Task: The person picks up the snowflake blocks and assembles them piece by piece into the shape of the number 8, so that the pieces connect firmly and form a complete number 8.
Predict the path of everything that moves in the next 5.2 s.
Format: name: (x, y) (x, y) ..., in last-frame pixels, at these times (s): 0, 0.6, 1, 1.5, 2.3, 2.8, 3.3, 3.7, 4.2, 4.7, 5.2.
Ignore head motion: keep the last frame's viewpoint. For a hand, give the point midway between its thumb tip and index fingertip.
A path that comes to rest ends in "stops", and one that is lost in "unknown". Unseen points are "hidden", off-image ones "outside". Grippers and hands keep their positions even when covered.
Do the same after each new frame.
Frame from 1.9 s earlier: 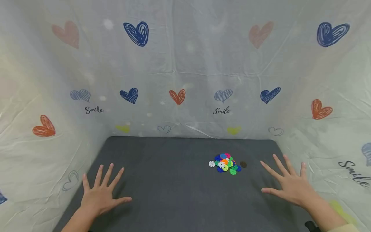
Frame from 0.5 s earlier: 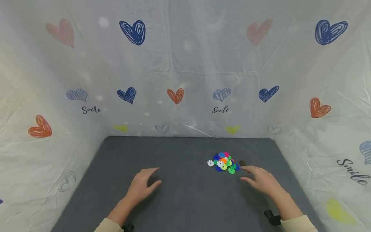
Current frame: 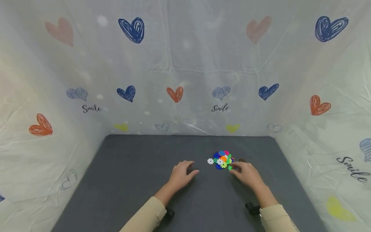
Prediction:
white snowflake block: (210, 161) (212, 162) (207, 167) (194, 174) (194, 178) stops
white snowflake block: (220, 162) (220, 162) (221, 162) (213, 167) (199, 174) (198, 177) (197, 175) (197, 178) (197, 176) stops
left hand: (195, 167) (211, 160) (207, 167) (193, 176) (194, 181) stops
right hand: (228, 169) (219, 159) (220, 162) (210, 168) (197, 178) stops

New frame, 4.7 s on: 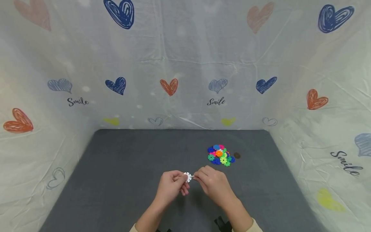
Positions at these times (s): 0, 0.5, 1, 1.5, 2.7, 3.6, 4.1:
white snowflake block: (188, 177) (188, 176) (187, 181) (181, 177) (180, 175) (182, 178) (183, 179)
yellow-green snowflake block: (224, 160) (224, 160) (224, 160) (224, 159) (196, 172) (197, 177) (196, 172)
right hand: (192, 179) (195, 177) (198, 179) (222, 159) (195, 170) (194, 173) (197, 171)

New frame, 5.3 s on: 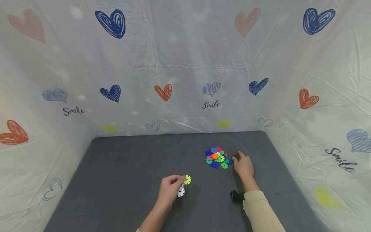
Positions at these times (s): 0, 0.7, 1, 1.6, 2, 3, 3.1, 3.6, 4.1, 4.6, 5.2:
brown snowflake block: (235, 157) (204, 171) (193, 178) (193, 178) (192, 174) stops
light green snowflake block: (224, 165) (224, 165) (224, 165) (224, 165) (224, 165) (222, 166) (221, 165) (198, 173) stops
right hand: (235, 155) (206, 170) (195, 179) (193, 179) (207, 167) (222, 169) (220, 169) (197, 172) stops

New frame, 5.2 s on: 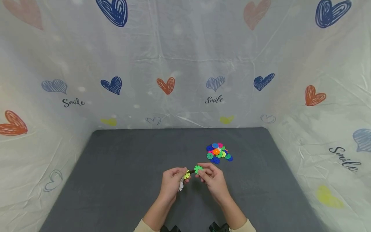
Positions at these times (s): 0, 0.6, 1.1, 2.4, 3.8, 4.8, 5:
white snowflake block: (181, 186) (184, 188) (191, 197) (185, 192) (182, 196) (196, 197) (194, 198)
white snowflake block: hidden hidden (191, 190) (185, 186) (183, 189) (192, 192) (190, 192)
yellow-green snowflake block: (187, 175) (188, 177) (190, 184) (185, 180) (184, 183) (187, 186) (186, 186)
brown snowflake block: (192, 171) (192, 174) (193, 178) hidden hidden (188, 180) (188, 180)
light green snowflake block: (198, 169) (198, 171) (197, 172) (190, 168) (190, 172) stops
dark blue snowflake block: (217, 161) (217, 161) (217, 161) (198, 168) (196, 172) (192, 169) (193, 169)
left hand: (186, 170) (187, 171) (193, 173) (187, 169) (187, 172) stops
right hand: (197, 169) (195, 170) (198, 171) (198, 169) (195, 174) (226, 155) (229, 157)

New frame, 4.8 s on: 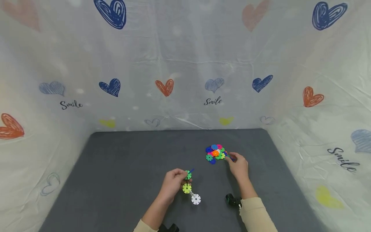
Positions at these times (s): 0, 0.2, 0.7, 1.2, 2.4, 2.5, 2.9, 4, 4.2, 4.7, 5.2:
white snowflake block: (196, 199) (193, 201) (191, 200) (191, 198) (182, 201) (182, 202) (183, 200) (199, 204) (199, 202) (197, 197) (195, 197)
white snowflake block: (191, 194) (189, 195) (188, 193) (187, 192) (180, 193) (181, 194) (182, 193) (193, 200) (193, 198) (191, 194) (189, 194)
light green snowflake block: (188, 175) (188, 175) (187, 174) (186, 173) (187, 175) (188, 175) (188, 175) (188, 182) (185, 181) (181, 178) (181, 177)
blue snowflake block: (231, 157) (232, 160) (227, 164) (204, 167) (199, 171) (200, 171) (198, 171) (194, 171) (190, 170) (186, 167) (186, 166)
left hand: (187, 175) (187, 175) (187, 173) (186, 173) (187, 174) (188, 174) (187, 174) (191, 171) (187, 170) (183, 167) (183, 166)
right hand: (226, 157) (228, 158) (226, 164) (204, 164) (198, 167) (198, 167) (196, 167) (200, 165) (218, 159) (227, 158) (225, 162)

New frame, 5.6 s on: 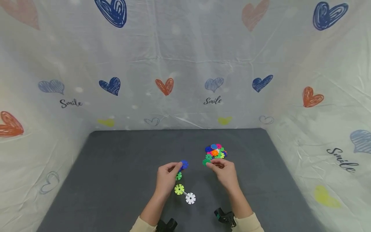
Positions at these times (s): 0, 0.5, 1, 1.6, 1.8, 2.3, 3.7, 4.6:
white snowflake block: (190, 198) (189, 203) (191, 204) (204, 197) (205, 188) (205, 191) (190, 194) (207, 194)
white snowflake block: (185, 193) (184, 197) (185, 198) (197, 195) (198, 188) (198, 190) (186, 191) (201, 194)
yellow-green snowflake block: (179, 189) (179, 192) (180, 193) (190, 195) (192, 189) (192, 191) (182, 187) (196, 194)
brown snowflake block: (179, 182) (180, 184) (181, 185) (186, 189) (187, 185) (187, 185) hidden (191, 192)
light green snowflake block: (179, 175) (181, 177) (182, 178) (183, 183) (182, 180) (183, 180) hidden (187, 188)
blue snowflake block: (184, 165) (188, 167) (188, 168) (186, 170) (182, 167) (184, 168) (187, 167) (189, 180)
dark green snowflake block: (206, 162) (195, 167) (194, 168) (190, 166) (186, 162) (188, 162) (191, 166) (192, 174)
green snowflake block: (209, 157) (209, 157) (209, 157) (209, 157) (209, 157) (209, 157) (196, 166) (195, 168)
left hand: (182, 165) (185, 166) (186, 167) (185, 170) (182, 167) (182, 167) (186, 166) (192, 168)
right hand: (207, 163) (195, 168) (195, 170) (205, 163) (218, 156) (208, 156) (197, 164) (200, 160)

